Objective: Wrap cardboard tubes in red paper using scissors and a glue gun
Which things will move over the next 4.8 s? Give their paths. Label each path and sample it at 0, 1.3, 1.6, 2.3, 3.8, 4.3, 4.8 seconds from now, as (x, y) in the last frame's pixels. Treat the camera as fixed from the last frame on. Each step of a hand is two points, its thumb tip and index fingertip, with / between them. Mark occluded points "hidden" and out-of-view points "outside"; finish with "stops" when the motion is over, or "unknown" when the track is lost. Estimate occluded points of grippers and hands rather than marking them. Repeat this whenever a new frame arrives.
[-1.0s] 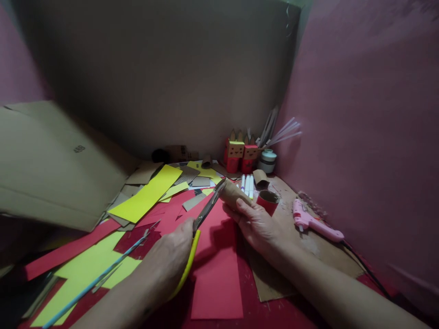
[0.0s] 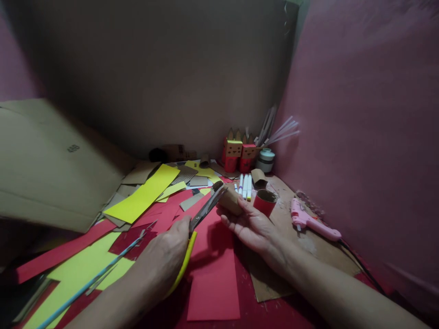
left hand: (183, 251)/(197, 223) (183, 244)/(190, 233) unknown

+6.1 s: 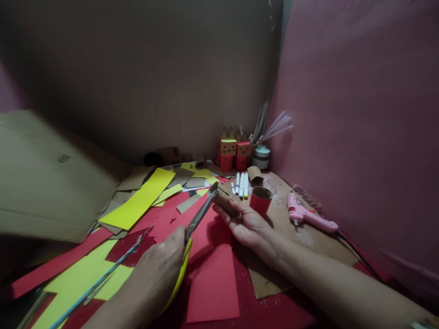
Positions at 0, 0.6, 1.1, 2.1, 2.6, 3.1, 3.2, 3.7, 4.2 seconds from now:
scissors with red and yellow handles: (188, 234) (189, 234) (189, 236) (171, 219) (173, 222) (175, 225) (176, 226) (171, 219) (171, 222)
plain brown cardboard tube: (225, 199) (226, 198) (227, 196) (218, 203) (202, 228) (203, 229) (204, 229) (211, 224) (210, 227)
left hand: (177, 256)/(186, 248) (179, 264)/(187, 251) (183, 262)/(188, 253) (185, 227)/(181, 213) unknown
right hand: (227, 200)/(228, 194) (223, 201)/(220, 193) (223, 201)/(222, 188) (228, 200)/(221, 203) (215, 215)/(213, 229) unknown

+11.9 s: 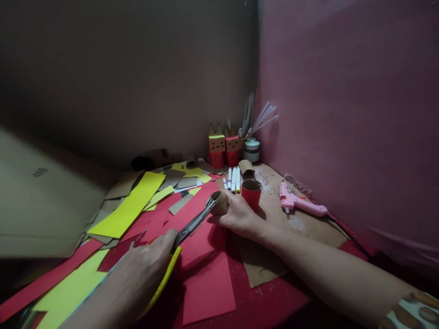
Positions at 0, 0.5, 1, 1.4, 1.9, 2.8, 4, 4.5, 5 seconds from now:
right hand: (208, 221)/(213, 205) (208, 219)/(212, 202) (209, 226)/(210, 212) (207, 226)/(210, 213) (208, 232)/(209, 212) (204, 230)/(209, 210) (210, 216)/(212, 204) (208, 220)/(209, 205) (207, 221)/(209, 196)

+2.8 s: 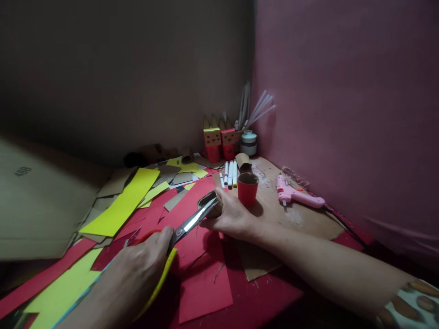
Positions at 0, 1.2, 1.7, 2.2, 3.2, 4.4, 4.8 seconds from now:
scissors with red and yellow handles: hidden hidden (173, 236) (172, 236) (172, 240) (177, 243) (140, 218)
right hand: (200, 226)/(205, 205) (205, 212)/(207, 199) (203, 216)/(204, 200) (203, 217)/(205, 191) (201, 218)/(206, 199) (203, 218)/(206, 202) (202, 217)/(204, 198)

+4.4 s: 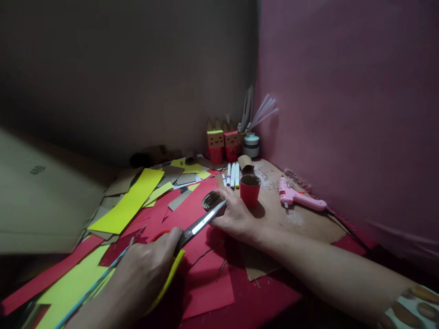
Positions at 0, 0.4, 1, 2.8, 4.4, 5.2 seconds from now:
scissors with red and yellow handles: (180, 242) (145, 217) (140, 225) (131, 246) stops
plain brown cardboard tube: (215, 204) (214, 204) (212, 209) (259, 221) (263, 224) (263, 232)
wide red paper strip: (207, 264) (207, 264) (207, 264) (207, 264) (207, 264) (202, 244)
long thin cardboard trimming: (199, 259) (199, 259) (199, 259) (181, 256) outside hidden
left hand: (169, 250)/(175, 247) (144, 225)/(147, 216) (140, 222)/(136, 224) (145, 266)/(155, 265) outside (201, 295)/(207, 255)
right hand: (206, 218)/(208, 203) (205, 217)/(207, 198) (208, 224)/(200, 199) (255, 235)/(249, 211) (255, 235)/(251, 211) (256, 249)/(250, 217)

